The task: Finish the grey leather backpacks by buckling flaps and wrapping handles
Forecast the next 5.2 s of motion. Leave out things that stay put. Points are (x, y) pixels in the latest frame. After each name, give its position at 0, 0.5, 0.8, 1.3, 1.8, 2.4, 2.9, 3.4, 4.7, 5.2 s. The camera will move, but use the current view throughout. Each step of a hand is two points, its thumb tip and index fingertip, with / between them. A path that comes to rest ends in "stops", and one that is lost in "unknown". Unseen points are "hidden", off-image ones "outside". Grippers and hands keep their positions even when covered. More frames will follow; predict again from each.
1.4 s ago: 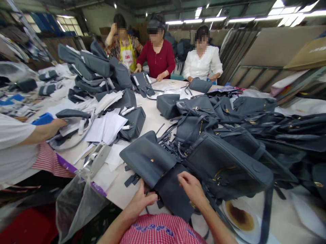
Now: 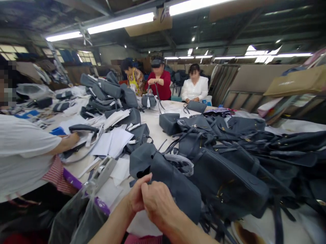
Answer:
grey leather backpack with gold buckle: (166, 178) (162, 174) (162, 173) (160, 171) (160, 169) (161, 169) (162, 171) (156, 170) (154, 173) (158, 166)
left hand: (152, 173)/(157, 189) (159, 172)/(161, 171) (155, 173)/(154, 175) (144, 199)/(148, 199) (162, 195)/(162, 195) (156, 187)/(159, 194) (160, 194)/(158, 206) (162, 192)/(164, 201) (163, 197)/(166, 207) (162, 187)/(162, 199)
right hand: (149, 194)/(144, 193) (188, 221)/(179, 223) (182, 182)/(178, 179) (178, 177)/(176, 175) (175, 179)/(170, 177) (174, 180)/(173, 179) (176, 180)/(174, 181) (183, 206)/(169, 194) (173, 158)/(172, 164) unknown

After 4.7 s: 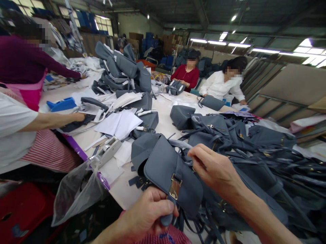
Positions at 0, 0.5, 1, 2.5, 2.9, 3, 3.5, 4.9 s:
grey leather backpack with gold buckle: (167, 173) (172, 165) (166, 172) (181, 168) (178, 174) (179, 174) (177, 168) (171, 166)
left hand: (176, 205)/(177, 215) (175, 193)/(171, 202) unknown

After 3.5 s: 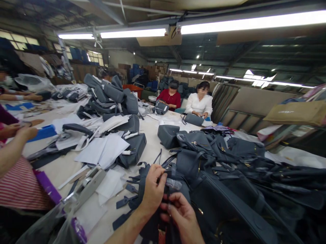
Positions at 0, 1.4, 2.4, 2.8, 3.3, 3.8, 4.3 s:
grey leather backpack with gold buckle: (162, 200) (157, 197) (155, 195) (155, 195) (156, 196) (154, 196) (154, 199)
left hand: (164, 174)/(168, 178) (159, 217)/(158, 211) (162, 216)/(158, 211) (158, 216)/(162, 218) (165, 210)/(165, 212) (156, 222)/(159, 223) (159, 201)/(161, 204)
right hand: (167, 204)/(172, 202) (162, 206)/(164, 195) (162, 216)/(163, 208) (160, 213)/(164, 209) (162, 228)/(166, 198) (162, 223)/(169, 193) (157, 242)/(167, 199)

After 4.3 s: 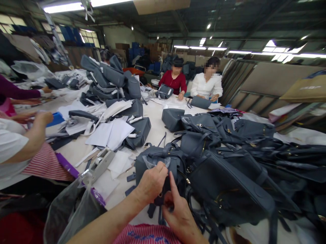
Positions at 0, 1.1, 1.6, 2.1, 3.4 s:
grey leather backpack with gold buckle: (160, 173) (167, 165) (168, 165) (169, 165) (149, 167)
white tissue paper sheet: hidden outside outside outside (147, 191)
left hand: (165, 174)/(166, 177) (173, 176)/(167, 178) unknown
right hand: (164, 205)/(172, 173) (226, 231)/(221, 222) outside outside (152, 192)/(158, 182)

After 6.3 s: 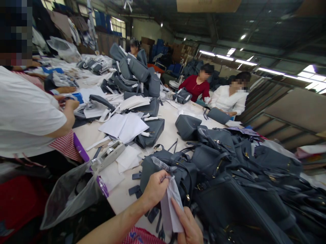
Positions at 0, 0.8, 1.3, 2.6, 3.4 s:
white tissue paper sheet: (172, 205) (165, 200) (167, 196) (164, 195) (153, 200)
left hand: (168, 179)/(170, 183) (166, 183)/(167, 182) (165, 178)/(169, 182) (164, 180)/(161, 177) (159, 182)/(156, 181)
right hand: (176, 222)/(172, 202) (168, 187)/(168, 193) (168, 191)/(167, 190) (170, 186)/(170, 188) (158, 176)/(163, 172)

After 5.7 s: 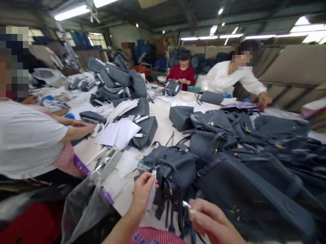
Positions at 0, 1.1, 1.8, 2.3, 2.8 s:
grey leather backpack with gold buckle: (168, 173) (161, 172) (159, 172) (160, 172) (162, 172)
white tissue paper sheet: (152, 192) (142, 208) (142, 207) (142, 213) (145, 215)
left hand: (158, 176)/(156, 179) (144, 188)/(142, 189) (146, 192)/(141, 192) (144, 186)/(148, 189) (147, 187)/(147, 191)

